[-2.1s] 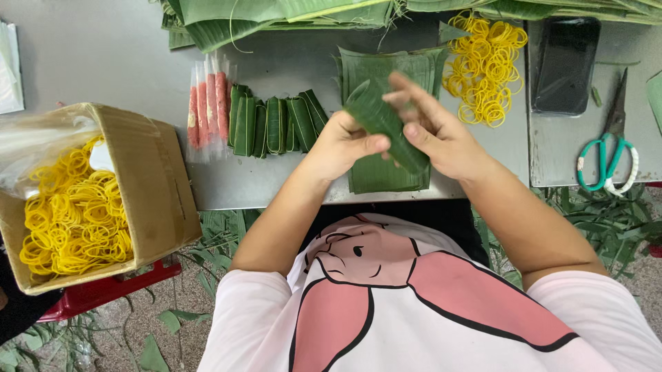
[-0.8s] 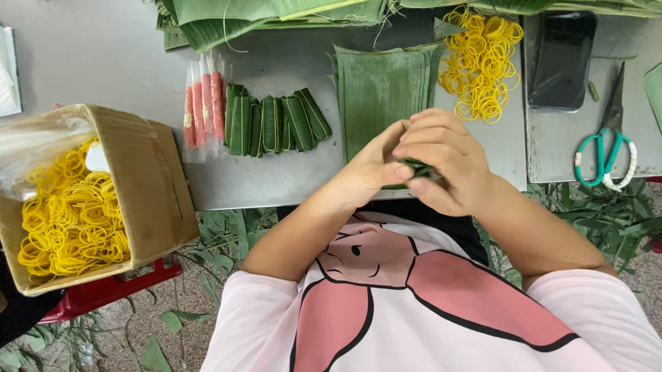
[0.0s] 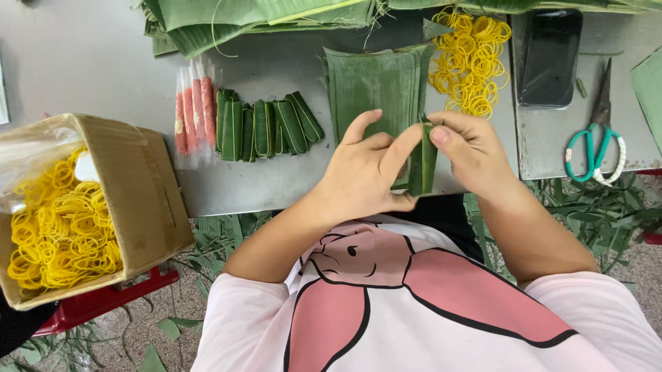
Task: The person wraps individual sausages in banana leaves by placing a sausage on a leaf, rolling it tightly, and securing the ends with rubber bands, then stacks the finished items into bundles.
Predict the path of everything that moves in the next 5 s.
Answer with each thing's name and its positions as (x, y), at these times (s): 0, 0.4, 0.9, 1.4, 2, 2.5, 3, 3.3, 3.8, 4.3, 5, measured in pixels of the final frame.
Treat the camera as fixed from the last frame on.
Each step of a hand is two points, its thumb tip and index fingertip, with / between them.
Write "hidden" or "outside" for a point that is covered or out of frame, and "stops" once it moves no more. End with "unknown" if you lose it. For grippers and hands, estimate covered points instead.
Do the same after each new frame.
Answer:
banana leaf roll: (422, 160) (427, 173) (417, 160) (388, 132) (401, 160) (381, 129) (366, 152) (378, 124) (345, 177) (323, 154) (294, 126)
yellow rubber band: hidden hidden hidden (409, 122) (424, 112) (369, 129) (405, 121) (368, 128) (329, 176) hidden hidden
banana leaf piece with pale rib: hidden hidden hidden hidden hidden hidden hidden hidden (285, 13) (280, 10) (354, 42)
left hand: (410, 191)/(423, 122) (426, 205)/(419, 123) (420, 197)/(410, 121) (381, 166)/(393, 102) (391, 203)/(394, 119) (379, 159)/(395, 102) (401, 162)/(352, 117) (393, 159)/(355, 82) (343, 230)/(343, 135) (272, 164)/(264, 106) (280, 42)/(292, 32)
right hand: (436, 131)/(419, 131) (437, 136)/(433, 135) (467, 78)/(475, 72) (411, 131)/(415, 123) (442, 116)/(423, 128) (383, 177)/(390, 167) (398, 139)/(389, 95) (392, 159)/(381, 136) (368, 142)/(353, 153) outside/(324, 9) (365, 81)/(364, 81)

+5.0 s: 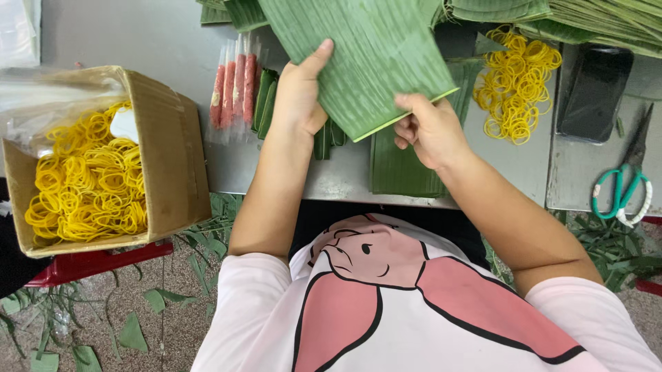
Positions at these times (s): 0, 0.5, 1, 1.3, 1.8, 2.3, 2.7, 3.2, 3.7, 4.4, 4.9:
banana leaf strip: (331, 57) (154, 34) (217, 61) (423, 81) (394, 178) (445, 89) (413, 124) (411, 123) (411, 123) (417, 111) (418, 109)
banana leaf piece with pale rib: (403, 52) (515, 39) (369, 2) (337, 17) stops
pink sausage in plastic: (216, 95) (216, 95) (216, 95) (216, 95) (216, 95) (223, 77) (227, 67) (371, 128) (415, 152) hidden hidden
left hand: (326, 41)/(337, 33) (116, 35)/(135, 3) (257, 70)/(230, 51) (381, 129)/(387, 121) (406, 149)/(409, 151) (253, 65)/(245, 50) (231, 64)/(217, 76) (361, 132)/(363, 112) (387, 148)/(374, 158) (406, 147)/(406, 136) (406, 141)/(407, 129)
right hand: (403, 91)/(400, 91) (497, 51)/(476, 80) outside (447, 57)/(438, 36) (416, 138)/(424, 115) (481, 138)/(479, 115) (407, 169)/(397, 155) (430, 153)/(410, 133) (434, 158)/(444, 163) (426, 155)/(422, 140) (426, 148)/(426, 133)

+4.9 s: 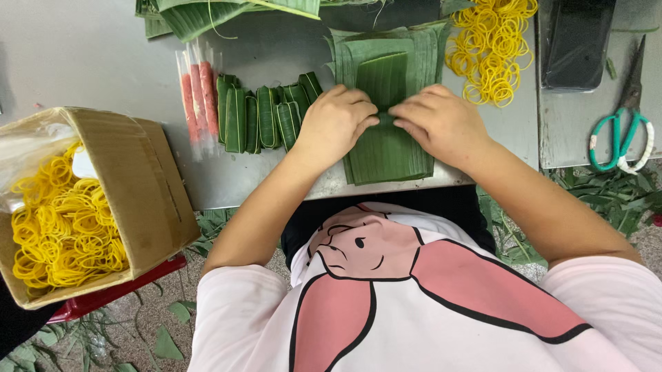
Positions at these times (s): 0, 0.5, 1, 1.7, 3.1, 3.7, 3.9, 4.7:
banana leaf strip: (382, 88) (381, 78) (381, 120) (388, 114) hidden hidden hidden hidden
banana leaf wrapper sheet: (387, 150) (387, 150) (389, 78) (387, 94) (388, 82) (377, 47) (379, 81) (409, 164)
left hand: (375, 124)/(374, 112) (364, 96)/(367, 90) (364, 183)/(370, 158) (382, 120)/(376, 111) (372, 100)/(373, 76) (376, 62)/(374, 26) (393, 85)/(392, 44) (399, 196)/(392, 84)
right hand: (397, 128)/(394, 113) (399, 108)/(385, 90) (397, 145)/(389, 122) (394, 149)/(390, 124) (396, 99)/(393, 75) (389, 62)/(386, 34) (407, 91)/(410, 37) (416, 181)/(423, 106)

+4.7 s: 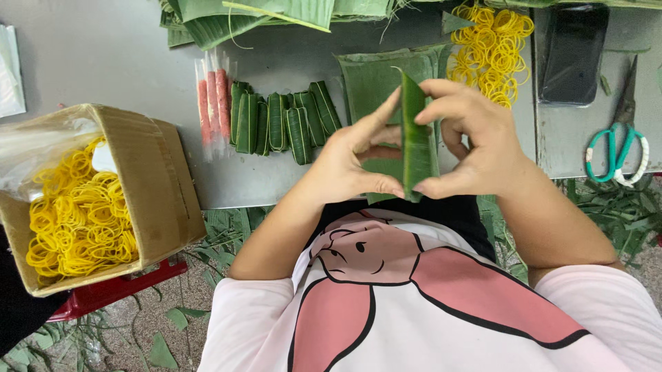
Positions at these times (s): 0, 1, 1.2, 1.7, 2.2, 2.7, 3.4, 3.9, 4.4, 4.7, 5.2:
banana leaf piece with pale rib: (290, 12) (290, 12) (290, 12) (290, 12) (290, 12) (290, 12) (290, 12) (290, 12) (290, 12) (290, 12) (262, 4)
banana leaf wrapper sheet: (415, 137) (415, 165) (420, 163) (429, 163) (401, 155) (398, 131) (372, 126) (358, 144) (373, 137) (329, 190) (251, 100)
yellow rubber band: hidden hidden hidden hidden hidden (420, 120) (361, 125) (408, 112) (391, 154) (339, 188) hidden
left hand: (402, 195)/(399, 90) (407, 167)/(422, 118) (411, 199)/(414, 125) (426, 198)/(418, 120) (407, 196)/(393, 115) (393, 175)/(399, 94) (371, 170)/(375, 88) (391, 171)/(332, 110) (393, 183)/(359, 91) (331, 243)/(331, 138) (252, 124)/(252, 95)
right hand: (419, 182)/(427, 111) (398, 178)/(401, 140) (438, 125)/(413, 120) (436, 119)/(418, 125) (512, 64)/(511, 61) (430, 120)/(431, 118) (382, 172)/(392, 167) (416, 131)/(396, 94) (389, 156)/(368, 121) (363, 118)/(361, 144) (285, 14)/(274, 0)

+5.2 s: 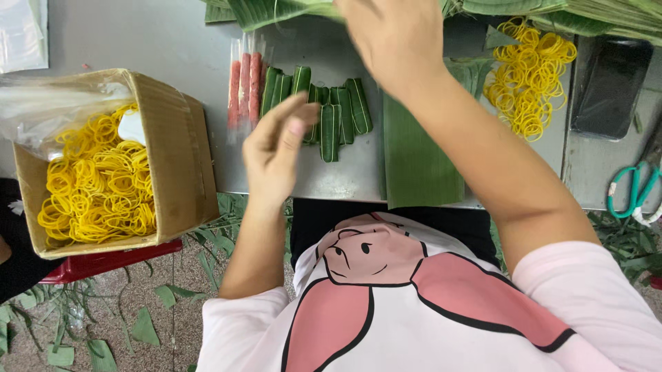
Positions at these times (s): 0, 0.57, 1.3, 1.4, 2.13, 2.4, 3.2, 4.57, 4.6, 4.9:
banana leaf piece with pale rib: (326, 7) (283, 72) (389, 167) (397, 178) (418, 123) (417, 129) (420, 127) (419, 112) (419, 111) (414, 106)
pink sausage in plastic: (234, 93) (234, 93) (234, 93) (234, 93) (236, 74) (234, 72) (417, 165) hidden hidden hidden
left hand: (302, 119)/(301, 92) (284, 66)/(288, 53) (406, 150)/(412, 131) (407, 164)/(411, 146) (242, 70)/(220, 71) (237, 73)/(212, 57) (397, 162)/(386, 167) (408, 140)/(405, 129) (408, 136)/(403, 127) (406, 185)/(408, 167)
right hand: (352, 21)/(345, 6) (520, 154)/(520, 140) (426, 168)/(408, 158) (422, 166)/(424, 143) (421, 174)/(401, 159) (412, 181)/(398, 166) (438, 166)/(453, 174) (428, 139)/(428, 127) (428, 135)/(428, 125) (428, 137)/(423, 117)

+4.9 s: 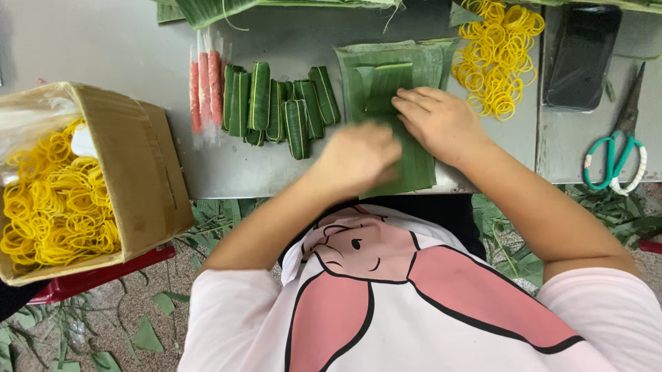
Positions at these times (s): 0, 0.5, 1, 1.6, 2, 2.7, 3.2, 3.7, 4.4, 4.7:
banana leaf piece with pale rib: (385, 88) (385, 132) (392, 130) hidden hidden hidden hidden hidden hidden hidden
banana leaf wrapper sheet: (412, 155) (396, 93) (394, 93) (396, 105) (398, 90) (394, 60) (411, 124) (415, 151) (380, 106) (365, 107)
banana leaf roll: (325, 95) (325, 95) (325, 95) (323, 81) (320, 64) (325, 76) stops
left hand: (385, 173)/(384, 154) (382, 159)/(383, 148) (385, 151)/(388, 132) (383, 143)/(379, 126) (384, 104)/(377, 96) (384, 74)/(381, 43) (397, 146)/(403, 114) (410, 166)/(409, 137) (349, 91)/(365, 86) (344, 93)/(339, 62)
right hand: (403, 120)/(395, 99) (407, 169)/(399, 149) (400, 157)/(397, 137) (398, 141)/(398, 122) (397, 119)/(396, 99) (399, 75)/(396, 48) (436, 109)/(443, 77) (490, 91)/(500, 88) (441, 162)/(452, 153) (582, 206)/(600, 142)

